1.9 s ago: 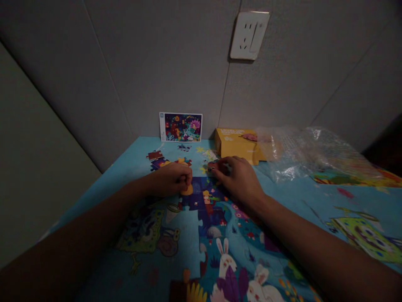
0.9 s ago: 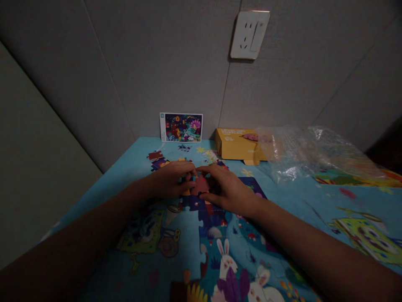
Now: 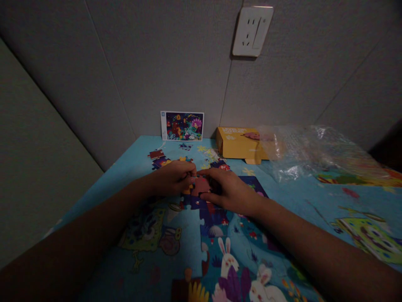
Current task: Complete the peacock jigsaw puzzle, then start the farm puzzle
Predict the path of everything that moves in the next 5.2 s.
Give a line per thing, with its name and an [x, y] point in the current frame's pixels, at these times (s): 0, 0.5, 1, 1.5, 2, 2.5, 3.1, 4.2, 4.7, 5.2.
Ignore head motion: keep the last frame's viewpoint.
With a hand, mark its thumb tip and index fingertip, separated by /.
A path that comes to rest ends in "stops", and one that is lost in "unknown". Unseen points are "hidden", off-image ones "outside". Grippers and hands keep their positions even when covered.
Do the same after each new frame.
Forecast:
reddish-brown puzzle piece: [201, 185] [200, 187] [207, 175] [208, 175] [208, 175] [208, 175] [208, 175] [208, 175] [208, 175] hidden
dark brown puzzle piece: [156, 154] [156, 154] [165, 157] [174, 160] [184, 163] [185, 166] [185, 166] [191, 168] [191, 168] [202, 165]
yellow-orange puzzle piece: [166, 163] [166, 163] [166, 163] [166, 163] hidden hidden hidden hidden hidden [190, 167]
left hand: [195, 179]/[193, 183] [195, 182]/[191, 184] [163, 152]/[161, 148] [172, 159]/[168, 158] [188, 176]/[187, 157] [180, 173]/[188, 164] [175, 172]/[186, 163] [182, 173]/[194, 166] [184, 171]/[194, 165] [195, 171]/[204, 153]
right hand: [203, 195]/[196, 176] [202, 198]/[195, 178] [210, 181]/[209, 166] [211, 179]/[210, 171] [211, 179]/[210, 170] [211, 179]/[210, 168] [210, 180]/[208, 168] [210, 180]/[208, 168] [210, 180]/[208, 169] [205, 178]/[205, 169]

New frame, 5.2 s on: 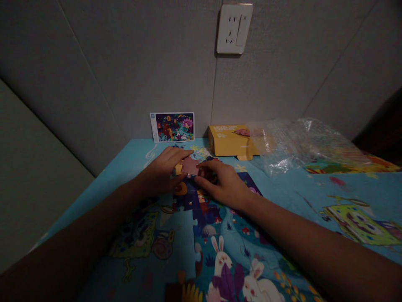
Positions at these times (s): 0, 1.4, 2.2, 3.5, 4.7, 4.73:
dark brown puzzle piece: [190, 166] [191, 171] [192, 175] [192, 175] [194, 168] [194, 169]
yellow-orange puzzle piece: [178, 169] [181, 173] [184, 172] [185, 174] [181, 169] [181, 169]
left hand: [187, 172]/[194, 153] [190, 183]/[194, 159] [190, 182]/[196, 169] [192, 183]/[196, 177] [188, 176]/[190, 157] [188, 176]/[191, 156]
right hand: [196, 178]/[196, 169] [203, 174]/[197, 161] [201, 176]/[194, 176] [200, 178]/[199, 184] [203, 171]/[205, 181] [203, 171]/[205, 181]

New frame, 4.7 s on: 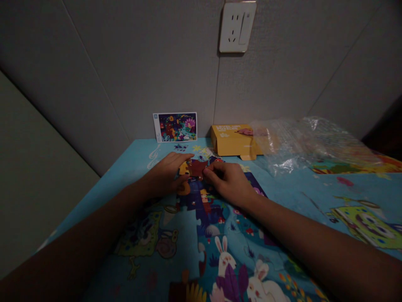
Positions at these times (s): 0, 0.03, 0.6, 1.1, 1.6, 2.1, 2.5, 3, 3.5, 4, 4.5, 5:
dark brown puzzle piece: [197, 168] [197, 169] [195, 175] [196, 179] [197, 180] [194, 183] [193, 186] [187, 197] [185, 211] [183, 226] stops
yellow-orange puzzle piece: [184, 169] [184, 169] hidden hidden hidden hidden hidden [190, 175] [189, 174] [190, 176] hidden hidden
left hand: [191, 176]/[193, 157] [191, 176]/[194, 156] [192, 173]/[198, 165] [191, 175]/[199, 167] [194, 178]/[201, 167] [190, 172]/[196, 171] [188, 173]/[196, 173] [190, 172]/[195, 173] [187, 170]/[194, 171] [191, 173]/[196, 174] [192, 178]/[198, 179] [193, 179]/[199, 182]
right hand: [206, 171]/[208, 181] [206, 171]/[208, 181] [203, 173]/[206, 181] [203, 174]/[208, 184] [202, 177]/[207, 185] [201, 179]/[204, 183] [201, 181]/[198, 179] [196, 192]/[198, 193] [195, 200]/[196, 203] [194, 214]/[189, 207] [192, 219]/[186, 209] [193, 220]/[187, 210]

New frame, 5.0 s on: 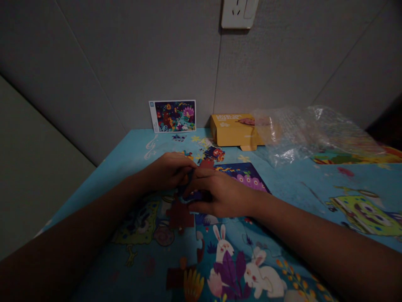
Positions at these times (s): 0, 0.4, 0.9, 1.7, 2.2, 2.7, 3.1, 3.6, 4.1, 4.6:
yellow-orange puzzle piece: hidden hidden [184, 164] [190, 167] [190, 180] [190, 185] [189, 187] [188, 182] stops
left hand: [191, 169]/[197, 172] [190, 169]/[196, 172] [188, 165]/[193, 157] [195, 168]/[199, 159] [195, 170]/[200, 168] [197, 173]/[196, 175] [196, 175]/[192, 180] [193, 198]/[200, 166] [195, 180]/[197, 166] [189, 167]/[193, 161]
right hand: [191, 209]/[185, 199] [190, 208]/[186, 199] [202, 173]/[200, 166] [200, 171]/[193, 163] [193, 188]/[192, 178] [194, 186]/[194, 179] [196, 184]/[195, 182] [193, 190]/[195, 179] stops

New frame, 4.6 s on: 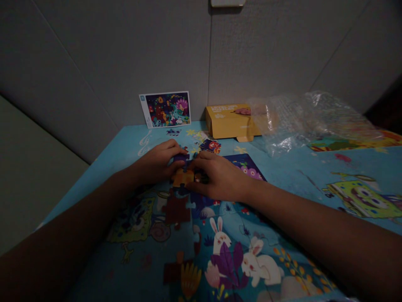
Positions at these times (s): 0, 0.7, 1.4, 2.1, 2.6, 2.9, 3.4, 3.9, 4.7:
orange and teal puzzle piece: hidden hidden [179, 150] [179, 150] [179, 150] [179, 150] [177, 147] [179, 148] [191, 172]
left hand: [184, 162]/[189, 155] [184, 162]/[189, 156] [170, 147]/[175, 147] [157, 193]/[157, 177] [170, 164]/[164, 164] [174, 152]/[172, 146] [174, 152]/[171, 147] [169, 140]/[174, 140] [193, 183]/[197, 166]
right hand: [188, 186]/[189, 173] [188, 186]/[189, 173] [191, 182]/[191, 171] [191, 182]/[190, 171] [191, 181]/[191, 172] [190, 181]/[191, 171] [190, 182]/[190, 171] [212, 148]/[212, 145] [214, 143]/[212, 135]

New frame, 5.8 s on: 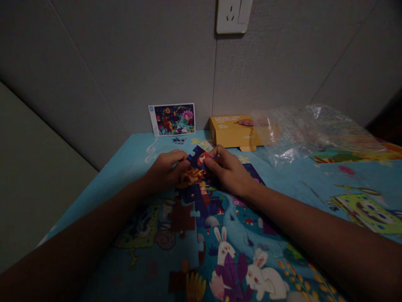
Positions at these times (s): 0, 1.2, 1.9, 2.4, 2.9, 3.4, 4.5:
purple puzzle piece with red figure: [200, 159] [200, 162] [200, 163] [199, 165] [198, 170] [198, 171] [202, 165]
left hand: [189, 162]/[184, 170] [190, 166]/[182, 176] [190, 166]/[182, 174] [189, 159]/[190, 163] [190, 161]/[190, 166] [189, 204]/[198, 158] [188, 218]/[194, 164]
right hand: [204, 160]/[209, 162] [203, 163]/[209, 167] [202, 166]/[208, 172] [205, 162]/[212, 175] [201, 171]/[196, 167] [203, 170]/[202, 170] [207, 163]/[208, 164]

